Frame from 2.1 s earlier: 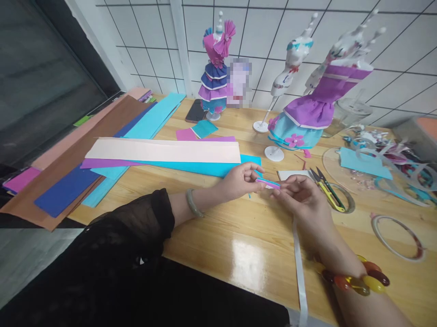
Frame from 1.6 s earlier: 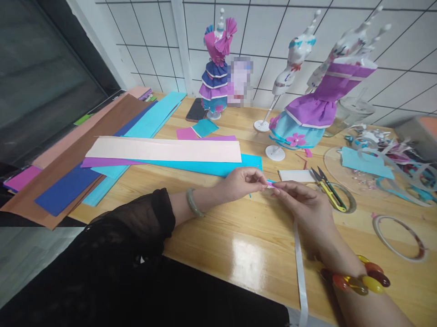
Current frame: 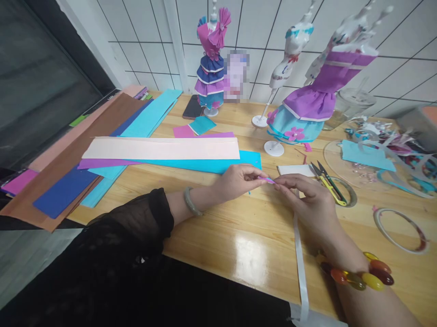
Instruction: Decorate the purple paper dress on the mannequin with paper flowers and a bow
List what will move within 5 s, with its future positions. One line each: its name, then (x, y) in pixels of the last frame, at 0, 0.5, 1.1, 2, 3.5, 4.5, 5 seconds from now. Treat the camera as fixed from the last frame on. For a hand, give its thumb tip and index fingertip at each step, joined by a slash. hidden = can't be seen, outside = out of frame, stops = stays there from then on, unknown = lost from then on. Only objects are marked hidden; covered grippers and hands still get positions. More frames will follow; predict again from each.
pleated purple and blue paper piece: (268, 181) (265, 180) (270, 184) (267, 186) (260, 192) (271, 188) (271, 189)
left hand: (271, 182)/(269, 180) (270, 183)/(269, 178) (267, 185)/(269, 186) (267, 187)/(269, 187) (267, 190)/(271, 184) (270, 193)/(268, 189) (269, 193)/(268, 187)
right hand: (280, 187)/(275, 187) (279, 188)/(273, 187) (275, 191)/(271, 173) (274, 192)/(266, 185) (281, 196)/(268, 192) (273, 193)/(270, 186) (272, 197)/(265, 188)

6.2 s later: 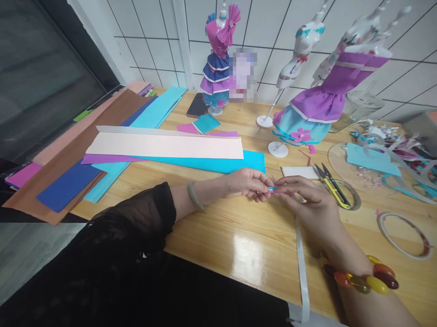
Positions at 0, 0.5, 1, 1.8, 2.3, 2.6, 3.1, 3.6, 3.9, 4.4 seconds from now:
pleated purple and blue paper piece: (270, 189) (269, 190) (266, 192) (271, 189) (267, 186) (267, 185) (271, 186) (271, 187) (267, 174) (267, 170)
left hand: (273, 192)/(273, 188) (275, 190)/(273, 190) (274, 189)/(271, 192) (277, 193)/(273, 186) (271, 192)/(274, 190) (270, 189)/(272, 190) (270, 188)/(274, 186) (269, 188)/(271, 189) (266, 178)/(266, 179) (267, 176)/(264, 176)
right hand: (280, 194)/(275, 194) (281, 194)/(275, 192) (280, 195)/(274, 192) (281, 195)/(274, 192) (280, 192)/(275, 190) (279, 192)/(274, 190) (277, 193)/(272, 189) (280, 192)/(273, 187) (310, 177)/(306, 171) (311, 189)/(304, 185)

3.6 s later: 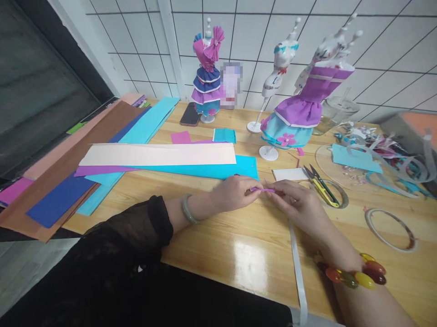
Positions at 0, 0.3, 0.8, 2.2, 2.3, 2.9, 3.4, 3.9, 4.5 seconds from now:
pleated purple and blue paper piece: (263, 190) (258, 178) (258, 174) (268, 189) (270, 192) (254, 169) (258, 172) (271, 197) (279, 224)
white ribbon: (297, 263) (297, 263) (296, 256) (231, 214) (231, 217) (222, 206) (222, 209) (220, 221) (220, 230)
left hand: (261, 192)/(263, 192) (258, 182)/(258, 183) (258, 179)/(256, 180) (268, 194)/(267, 193) (269, 196)/(268, 195) (258, 172)/(253, 173) (259, 176)/(256, 177) (268, 202)/(269, 202) (267, 224)/(272, 219)
right hand: (271, 195)/(265, 190) (299, 179)/(295, 173) (301, 190)/(296, 187) (268, 200)/(267, 205) (267, 200)/(265, 204) (278, 194)/(272, 189) (283, 186)/(279, 173) (292, 180)/(287, 172) (284, 194)/(278, 196)

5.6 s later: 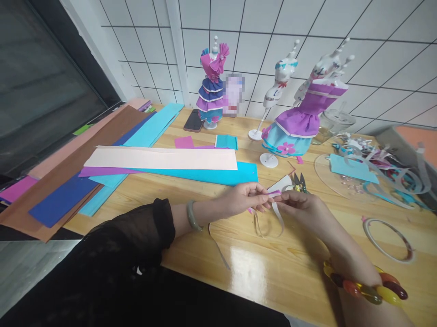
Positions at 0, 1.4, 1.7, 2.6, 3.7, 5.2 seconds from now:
pleated purple and blue paper piece: (272, 193) (275, 198) (269, 192) (272, 194) (267, 187) (263, 183)
white ribbon: (259, 232) (277, 245) (274, 249) (265, 244) (259, 256) (268, 257)
left hand: (271, 198)/(270, 199) (272, 202)/(271, 201) (268, 196)/(267, 195) (267, 196)/(268, 196) (266, 191)/(264, 189) (267, 188)/(262, 188)
right hand: (274, 204)/(270, 203) (271, 204)/(271, 205) (272, 203)/(271, 205) (269, 204)/(267, 201) (270, 200)/(272, 212) (268, 200)/(264, 202)

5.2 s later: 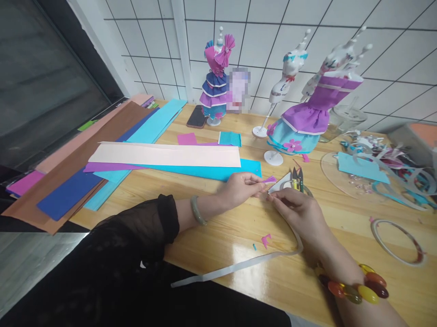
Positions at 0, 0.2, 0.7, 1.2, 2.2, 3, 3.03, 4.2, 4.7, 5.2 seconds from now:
pleated purple and blue paper piece: (267, 181) (269, 183) (270, 186) (271, 187) (273, 188) stops
left hand: (272, 187)/(267, 186) (271, 188)/(267, 188) (271, 190)/(269, 191) (269, 191)/(269, 191) (271, 189)/(270, 193) (272, 191)/(271, 197) (273, 191)/(271, 197) (274, 195)/(271, 194) (272, 189)/(276, 188) (270, 196)/(274, 195)

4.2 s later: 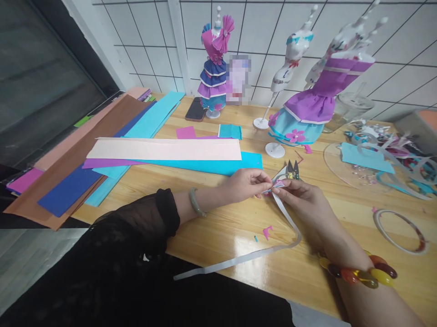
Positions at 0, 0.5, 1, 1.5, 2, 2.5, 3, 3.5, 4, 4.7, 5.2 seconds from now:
pleated purple and blue paper piece: (275, 184) (274, 185) (275, 183) (275, 182) (273, 181) (271, 175) (268, 170) (268, 169) (272, 175) (274, 180) (276, 179)
white ribbon: (270, 250) (270, 250) (269, 253) (268, 251) (267, 252) (268, 254) (281, 246) (278, 234) (291, 253) (295, 263) (296, 264)
left hand: (275, 187)/(272, 186) (274, 181)/(278, 180) (271, 189)/(275, 187) (271, 189)/(274, 185) (268, 186)/(268, 188) (268, 180)/(264, 183) (268, 175)/(263, 178) (268, 175)/(264, 177) (270, 180)/(266, 182) (275, 184)/(270, 186) (275, 184)/(276, 189)
right hand: (274, 192)/(272, 188) (277, 187)/(272, 187) (276, 187)/(274, 186) (276, 186)/(273, 183) (274, 188)/(271, 184) (275, 190)/(275, 172) (282, 189)/(283, 163) (286, 185)/(295, 158) (275, 186)/(270, 184) (276, 187)/(271, 188) (278, 186)/(273, 182)

